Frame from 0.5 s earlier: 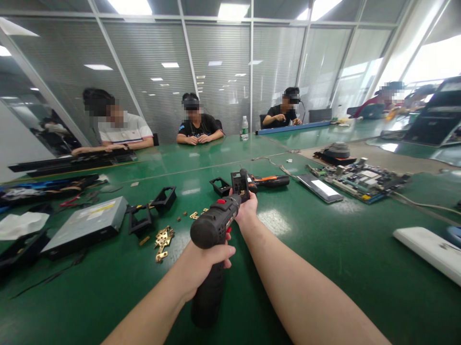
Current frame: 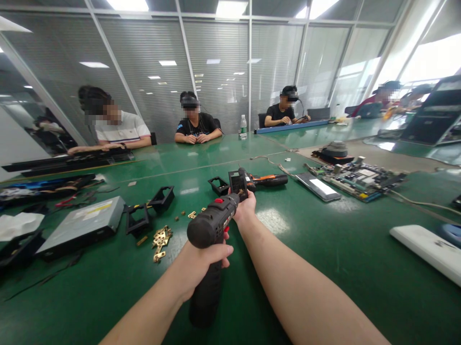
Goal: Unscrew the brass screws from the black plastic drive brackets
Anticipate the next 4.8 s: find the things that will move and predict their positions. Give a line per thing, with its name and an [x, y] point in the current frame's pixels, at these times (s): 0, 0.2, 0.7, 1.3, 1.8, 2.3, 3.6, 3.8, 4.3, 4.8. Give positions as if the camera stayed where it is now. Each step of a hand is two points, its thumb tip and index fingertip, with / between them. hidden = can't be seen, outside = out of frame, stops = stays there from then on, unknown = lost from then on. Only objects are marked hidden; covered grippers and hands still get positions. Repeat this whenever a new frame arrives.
black and red cordless drill: [210, 238] [210, 238] [211, 238] [210, 238] [212, 239] [210, 237] [211, 237] [209, 237] [223, 245] [216, 247]
black plastic drive bracket: [238, 184] [237, 184] [235, 184] [233, 183] [236, 184] [233, 184] [234, 183] [234, 183] [234, 175] [236, 174]
left hand: [234, 247]/[229, 240] [234, 247]/[229, 241] [236, 247]/[229, 242] [235, 246]/[228, 242] [236, 246]/[229, 243] [234, 244]/[229, 240] [233, 244]/[229, 240] [235, 241]/[230, 239] [249, 250]/[237, 235] [241, 242]/[234, 243]

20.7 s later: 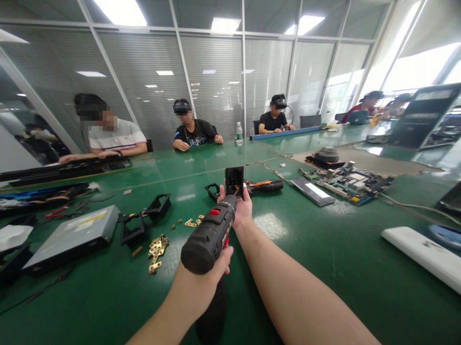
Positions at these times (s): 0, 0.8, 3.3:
black and red cordless drill: [208, 248] [208, 247] [227, 254]
black plastic drive bracket: [234, 182] [231, 182] [216, 188]
left hand: [229, 245]/[227, 254] [232, 244]/[228, 253] [242, 261]/[235, 254]
right hand: [243, 186]/[229, 182] [241, 187]/[232, 183] [228, 185]/[223, 185]

